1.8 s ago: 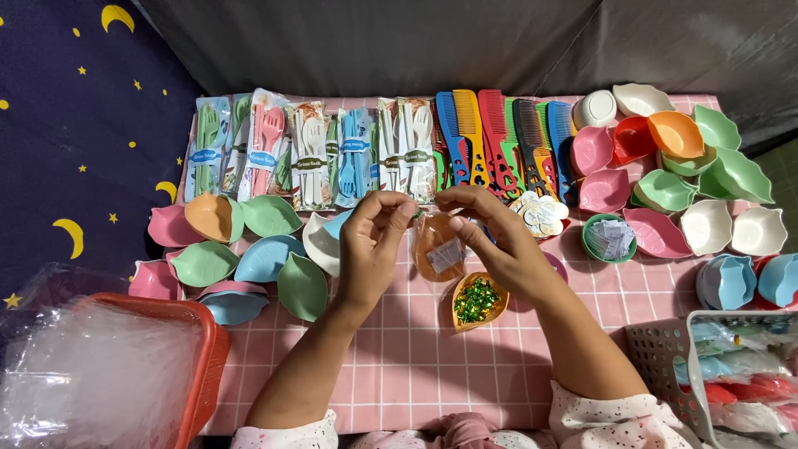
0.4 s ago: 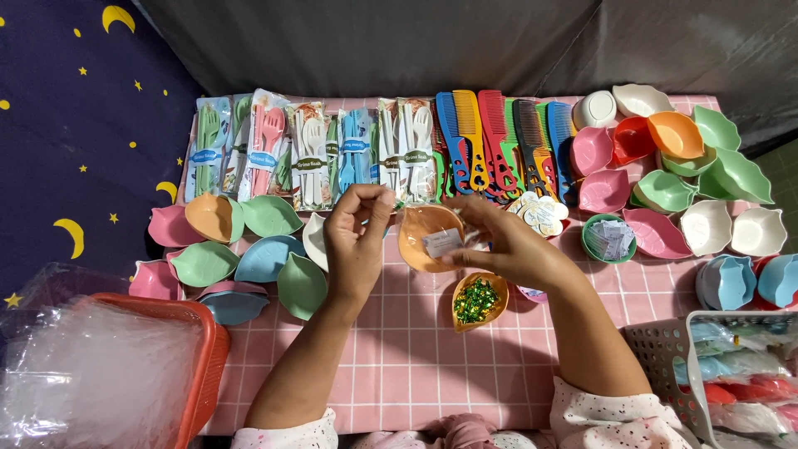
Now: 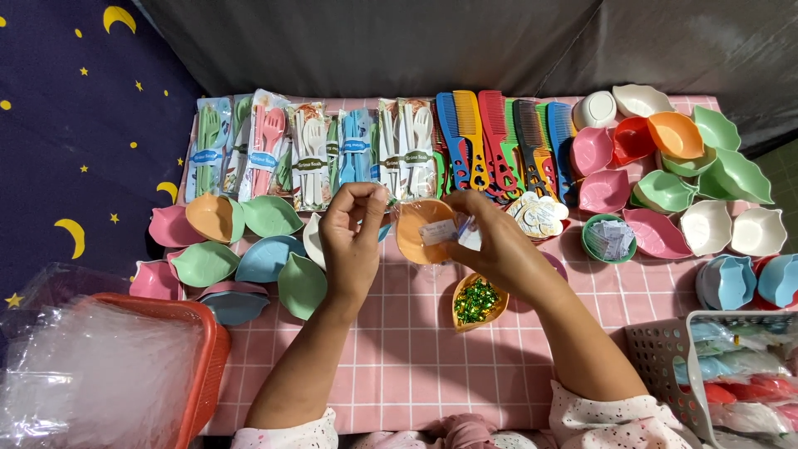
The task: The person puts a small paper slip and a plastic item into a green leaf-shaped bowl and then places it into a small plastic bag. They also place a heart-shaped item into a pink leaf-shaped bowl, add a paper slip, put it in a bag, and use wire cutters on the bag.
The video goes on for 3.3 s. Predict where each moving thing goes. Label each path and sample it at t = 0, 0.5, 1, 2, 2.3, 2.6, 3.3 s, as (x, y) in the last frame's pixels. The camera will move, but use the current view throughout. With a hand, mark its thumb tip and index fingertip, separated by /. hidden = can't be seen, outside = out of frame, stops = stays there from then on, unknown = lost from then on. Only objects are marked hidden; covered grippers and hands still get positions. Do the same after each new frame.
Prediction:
orange leaf bowl wrapped in a clear bag: (426, 232) (411, 200) (423, 211) (480, 274) (502, 303) outside outside
left hand: (380, 191)/(385, 196) (348, 176)/(353, 180) (356, 178)/(361, 183) (432, 224)/(433, 229) (469, 292)/(468, 233) (295, 235)/(294, 195) (250, 230)/(243, 188)
right hand: (447, 251)/(441, 205) (430, 247)/(438, 199) (428, 246)/(448, 180) (482, 326)/(489, 230) (500, 345)/(512, 255) (796, 383)/outside outside

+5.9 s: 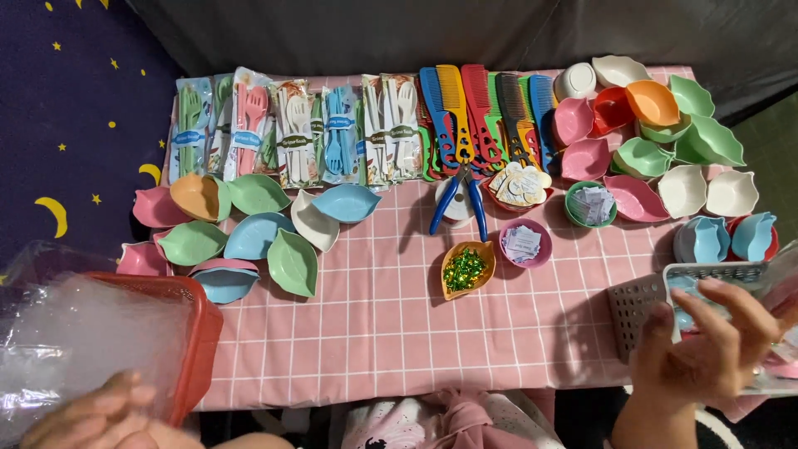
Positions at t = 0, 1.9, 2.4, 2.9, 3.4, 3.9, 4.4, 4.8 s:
green leaf-shaped bowl: (643, 156) (570, 155) (468, 187) (466, 190) (456, 186) (431, 221) (435, 201) (425, 212)
small clear plastic bag: (94, 368) (289, 394) (418, 286) (395, 278) (404, 261) (408, 242) (417, 223) (417, 228)
left hand: (100, 441)/(121, 393) (259, 399)/(274, 366) (400, 257)/(412, 259) (409, 238)/(417, 242) (419, 212)/(426, 213) (422, 194)/(430, 192) (414, 194)/(427, 188) (400, 185)/(414, 189)
right hand: (675, 304)/(682, 296) (576, 167)/(586, 156) (458, 230)/(460, 226) (486, 170)/(482, 148) (484, 161)/(477, 137) (450, 182)/(440, 177) (459, 166)/(449, 161) (526, 155)/(523, 134)

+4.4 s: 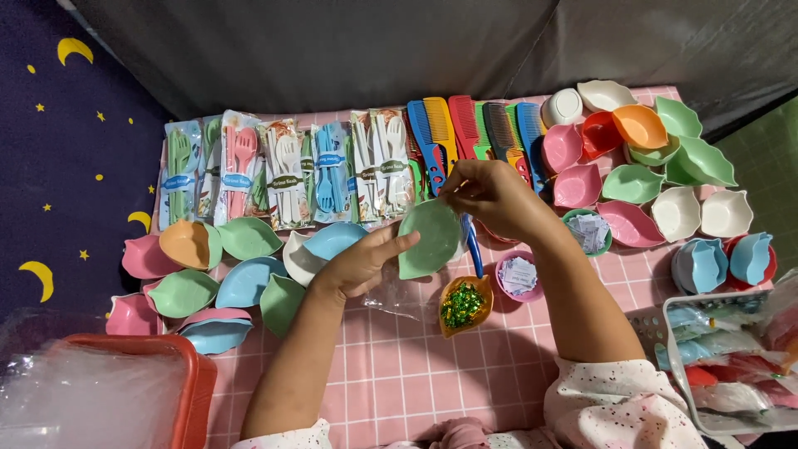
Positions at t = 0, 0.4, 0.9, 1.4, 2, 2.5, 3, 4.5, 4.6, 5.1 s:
green leaf-shaped bowl: (428, 238) (419, 245) (419, 243) (418, 243) (423, 246) (440, 263) (446, 273) (433, 192) stops
small clear plastic bag: (411, 262) (412, 261) (413, 259) (412, 259) (416, 261) (428, 276) (435, 278) (433, 189) stops
small white paper slip: hidden hidden hidden hidden (594, 202) (483, 205) (453, 258) (430, 200) (432, 201) (434, 207)
left hand: (407, 231)/(419, 222) (392, 219)/(407, 221) (393, 214)/(410, 220) (390, 216)/(405, 220) (396, 219)/(410, 222) (429, 231)/(439, 222) (443, 238)/(443, 230) (406, 148)/(423, 136) (403, 147)/(420, 133) (396, 152)/(417, 138)
right hand: (450, 206)/(440, 201) (516, 191)/(513, 170) (604, 221)/(601, 220) (602, 218)/(601, 217) (599, 202)/(597, 194) (497, 204)/(496, 190) (474, 249)/(463, 240) (460, 157)/(455, 150) (462, 157)/(462, 152) (480, 142)/(480, 147)

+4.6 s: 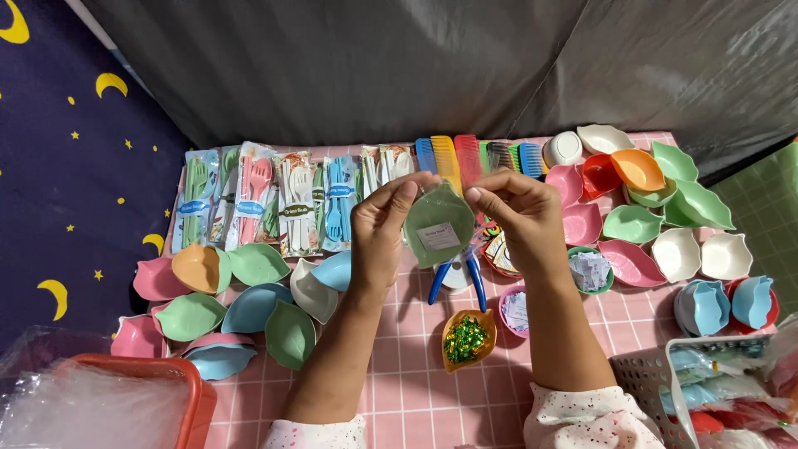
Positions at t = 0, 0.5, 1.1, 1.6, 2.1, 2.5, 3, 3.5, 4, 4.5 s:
green leaf-shaped bowl: (439, 226) (443, 227) (437, 231) (443, 276) (439, 276) (440, 263) (444, 280) (460, 268) (458, 257) (460, 267)
small clear plastic bag: (439, 223) (443, 223) (437, 228) (443, 268) (439, 268) (440, 258) (444, 273) (459, 263) (458, 252) (460, 261)
small white paper slip: (438, 236) (439, 242) (431, 250) (418, 291) (420, 287) (424, 272) (428, 290) (438, 279) (448, 268) (453, 278)
left hand: (412, 185)/(428, 172) (405, 189)/(425, 177) (398, 185)/(424, 182) (447, 231)/(463, 238) (448, 236)/(459, 231) (455, 234)/(459, 226) (458, 242)/(466, 239) (465, 253)/(463, 231) (444, 226)/(446, 222) (444, 231)/(448, 224)
right hand: (467, 195)/(467, 191) (484, 182)/(484, 187) (478, 187)/(473, 187) (469, 234)/(463, 201) (466, 228)/(455, 230) (468, 233)/(456, 210) (467, 243)/(460, 238) (469, 242)/(463, 238) (467, 230)/(463, 217) (454, 231)/(449, 225)

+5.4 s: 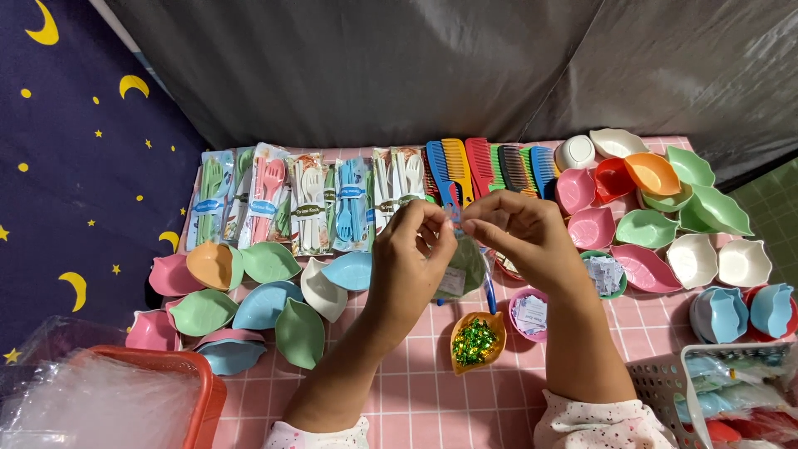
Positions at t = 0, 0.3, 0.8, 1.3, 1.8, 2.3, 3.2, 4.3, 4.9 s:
green leaf-shaped bowl: (461, 267) (461, 267) (464, 269) (461, 275) (456, 268) (466, 257) (460, 266) hidden (451, 239)
small clear plastic bag: (461, 259) (461, 260) (464, 263) (461, 267) (456, 262) (466, 253) (460, 261) hidden (451, 237)
left hand: (448, 224)/(444, 224) (447, 221)/(446, 226) (453, 233)/(452, 231) (451, 233)/(448, 233) (443, 222)/(441, 233) (460, 231)/(457, 232) (443, 223)/(441, 233) (449, 224)/(449, 234) (448, 216)/(456, 195)
right hand: (464, 228)/(457, 215) (460, 231)/(452, 224) (456, 230)/(446, 222) (460, 224)/(443, 214) (458, 232)/(448, 225) (464, 224)/(454, 215) (457, 237)/(447, 231) (459, 228)/(451, 222) (461, 214)/(463, 208)

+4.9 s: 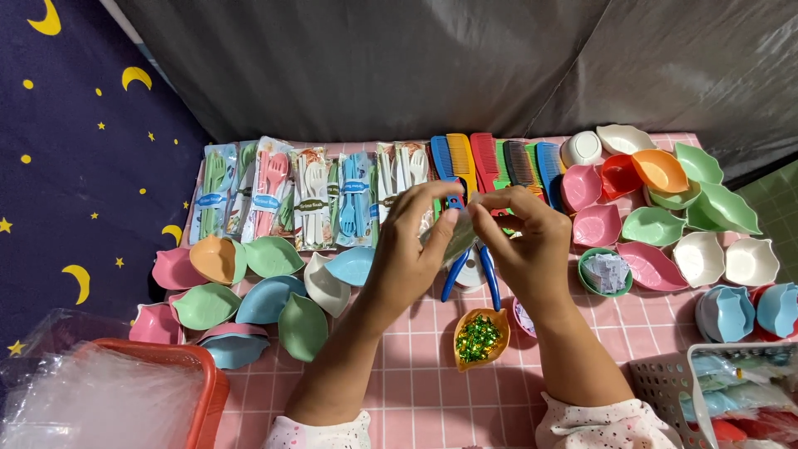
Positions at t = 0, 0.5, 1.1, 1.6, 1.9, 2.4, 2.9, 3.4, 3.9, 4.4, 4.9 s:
green leaf-shaped bowl: (456, 234) (461, 243) (420, 219) (423, 286) (424, 318) (420, 304) (416, 303) (445, 335) (449, 323) (454, 312) (450, 308)
small clear plastic bag: (456, 232) (461, 241) (420, 216) (423, 281) (424, 311) (420, 300) (416, 298) (450, 330) (473, 291) (454, 303) (450, 302)
small white paper slip: hidden hidden (434, 239) (418, 293) (419, 322) (414, 313) (408, 309) (425, 312) (441, 314) (456, 317) hidden
shiny green twist tie: hidden hidden hidden hidden hidden hidden (485, 320) (499, 297) (477, 284) (455, 276) (455, 271)
left hand: (454, 211)/(462, 190) (475, 219)/(495, 213) (395, 183)/(409, 174) (420, 250)/(427, 246) (417, 274)/(420, 272) (430, 249)/(436, 253) (433, 254)/(436, 263) (473, 320)/(472, 320) (470, 296)/(471, 298) (452, 270)/(456, 271) (450, 276)/(455, 266)
right hand: (467, 209)/(469, 203) (478, 203)/(480, 205) (502, 225)/(504, 206) (506, 264)/(510, 257) (507, 297)/(503, 290) (481, 333)/(477, 326) (489, 333)/(486, 327) (500, 298)/(497, 295) (482, 286)/(482, 283) (462, 286)/(460, 282) (460, 282)/(459, 275)

